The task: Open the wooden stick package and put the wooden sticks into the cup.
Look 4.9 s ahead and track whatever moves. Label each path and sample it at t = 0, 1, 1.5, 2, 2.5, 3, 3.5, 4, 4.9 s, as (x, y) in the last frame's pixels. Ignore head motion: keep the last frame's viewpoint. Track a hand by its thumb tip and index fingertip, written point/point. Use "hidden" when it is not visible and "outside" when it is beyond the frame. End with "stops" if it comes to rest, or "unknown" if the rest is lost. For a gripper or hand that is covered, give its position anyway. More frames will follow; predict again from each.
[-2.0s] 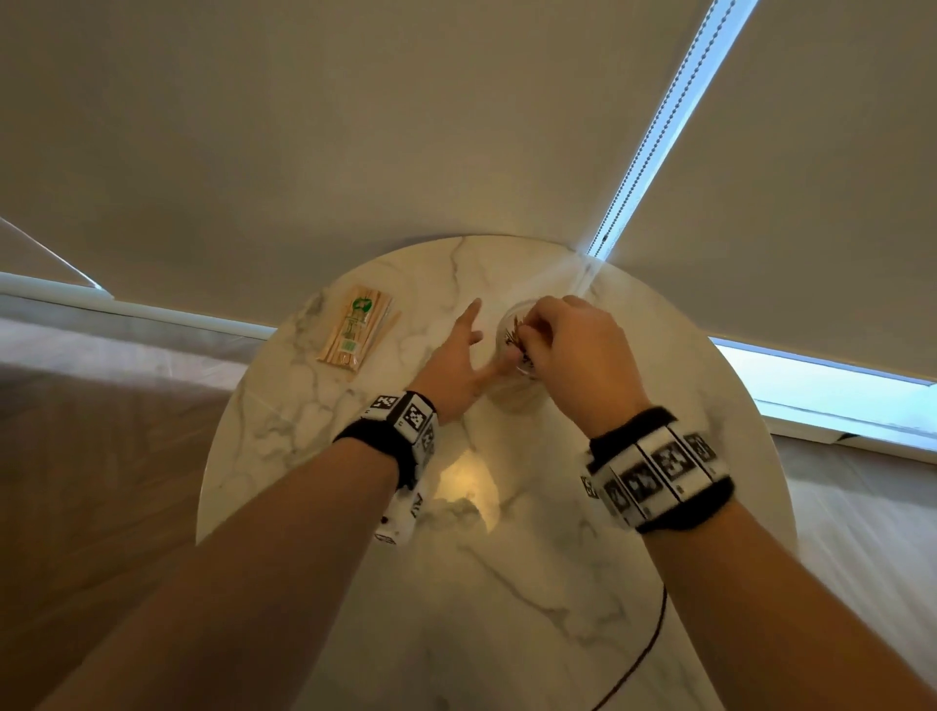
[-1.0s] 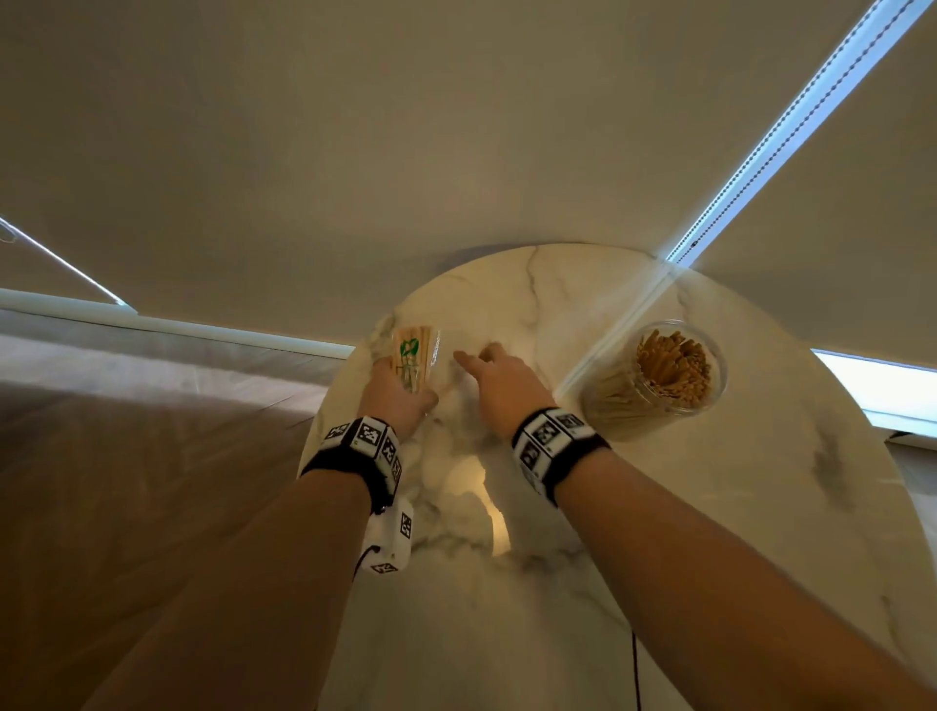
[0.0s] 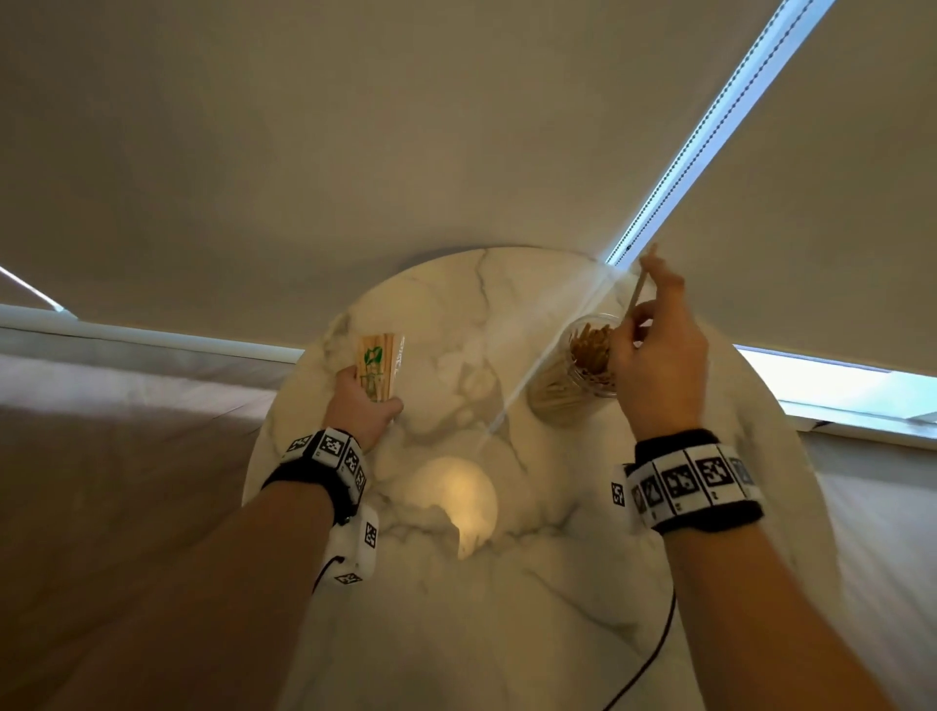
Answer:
clear plastic wrapper with green label: (379, 368) (412, 385) (450, 388) (555, 498) (704, 644) (661, 673) (665, 694) (665, 655) (644, 644)
bundle of wooden sticks: (378, 369) (411, 387) (450, 392) (561, 514) (749, 707) outside outside outside outside
left hand: (398, 402)/(366, 374) (432, 422)/(395, 387) (454, 374)/(456, 367) (545, 447)/(549, 437) (666, 548)/(646, 546) (679, 616)/(636, 506) (721, 671)/(682, 551) (643, 534)/(656, 550) (621, 522)/(619, 550)
right hand: (633, 319)/(653, 253) (589, 346)/(591, 351) (595, 326)/(595, 320) (583, 429)/(579, 401) (749, 605)/(778, 529) (738, 608)/(715, 583) (674, 549)/(639, 501) (696, 545)/(691, 537) (704, 565)/(694, 556)

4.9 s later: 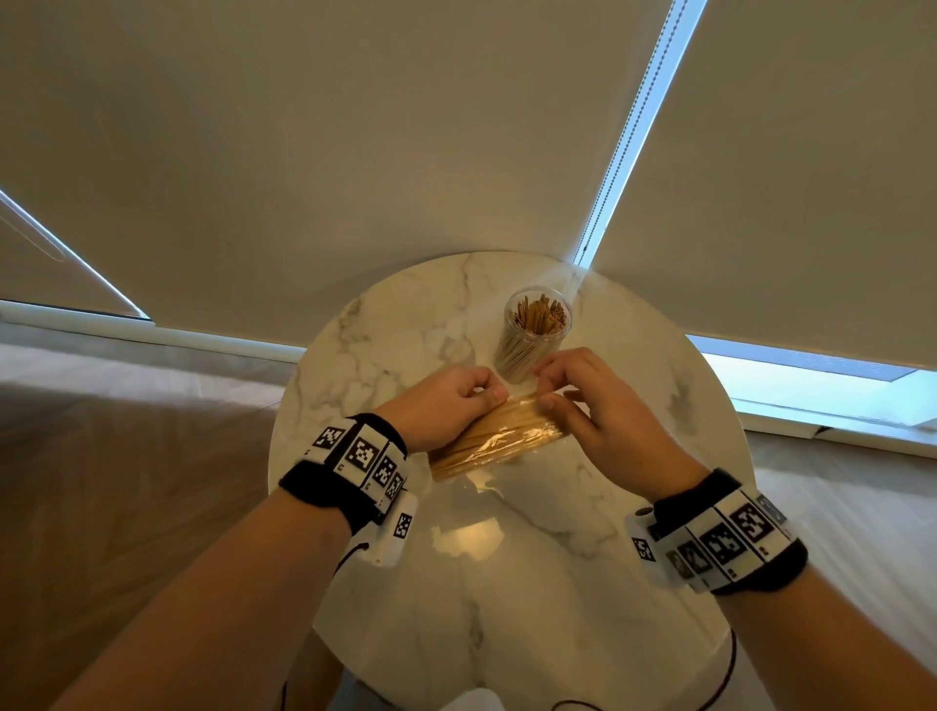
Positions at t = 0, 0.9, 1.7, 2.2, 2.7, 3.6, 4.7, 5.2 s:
clear plastic wrapper with green label: (499, 435) (501, 376) (479, 374) (533, 355) (480, 326) (501, 445) stops
bundle of wooden sticks: (498, 435) (501, 376) (477, 371) (547, 379) (573, 395) (510, 458) (469, 380) (478, 383)
left hand: (507, 387)/(505, 406) (492, 372)/(463, 349) (448, 338)/(448, 336) (548, 294)/(549, 300) (456, 255)/(464, 270) (543, 471)/(538, 466) (493, 383)/(498, 399) (488, 365)/(519, 383)
right hand: (543, 397)/(538, 392) (558, 348)/(549, 371) (569, 383)/(563, 379) (558, 379)/(530, 375) (592, 376)/(585, 399) (518, 378)/(533, 413) (553, 417)/(557, 420) (500, 383)/(496, 386)

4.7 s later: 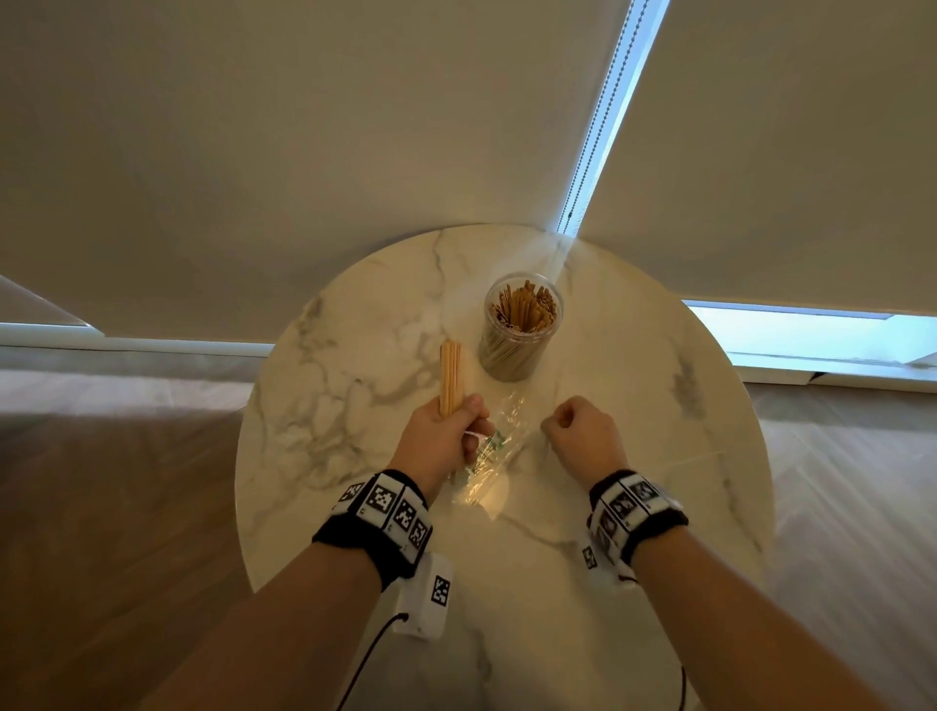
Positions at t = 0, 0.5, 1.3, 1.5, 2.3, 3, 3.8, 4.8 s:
bundle of wooden sticks: (449, 396) (460, 406) (446, 375) (463, 412) (512, 396) (544, 291) hidden (518, 304)
left hand: (478, 398)/(485, 414) (469, 384)/(508, 399) (480, 379)/(472, 392) (501, 428)/(479, 437) (467, 337)/(495, 368) (559, 342)/(476, 280) (551, 345)/(501, 280) (554, 340)/(502, 282)
right hand: (549, 422)/(554, 425) (486, 407)/(481, 410) (474, 493)/(488, 507) (512, 367)/(513, 377) (539, 351)/(539, 396) (555, 242)/(575, 275) (504, 283)/(509, 277) (520, 312)/(513, 304)

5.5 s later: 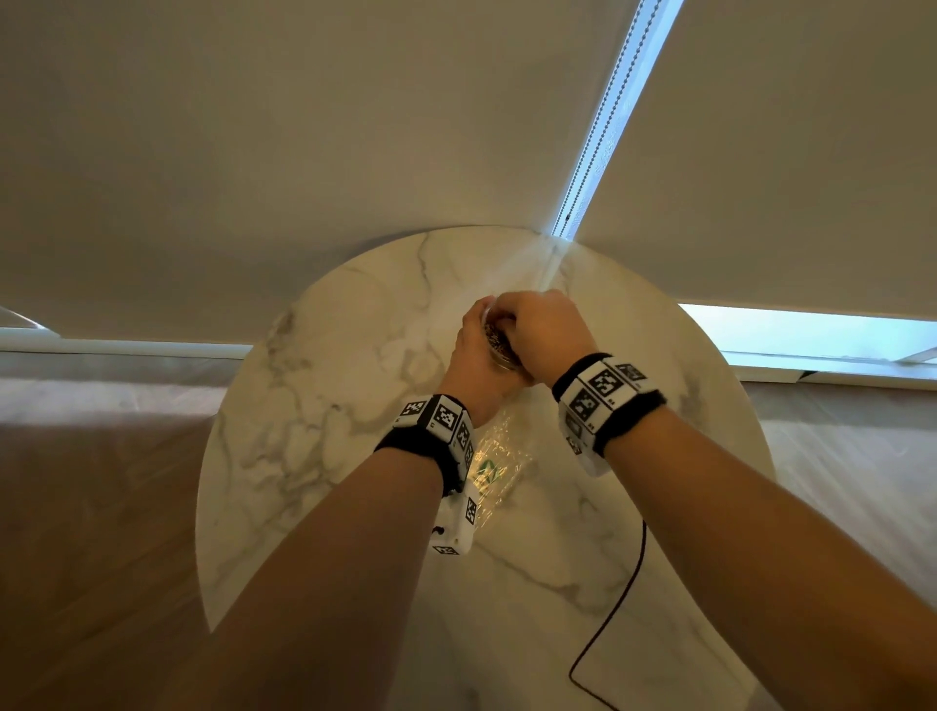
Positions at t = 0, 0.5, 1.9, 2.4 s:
left hand: (546, 377)/(490, 301) (546, 379)/(489, 302) (549, 380)/(492, 301) (550, 393)/(472, 315)
right hand: (504, 316)/(490, 316) (509, 305)/(510, 313) (503, 321)/(497, 323) (518, 321)/(520, 315)

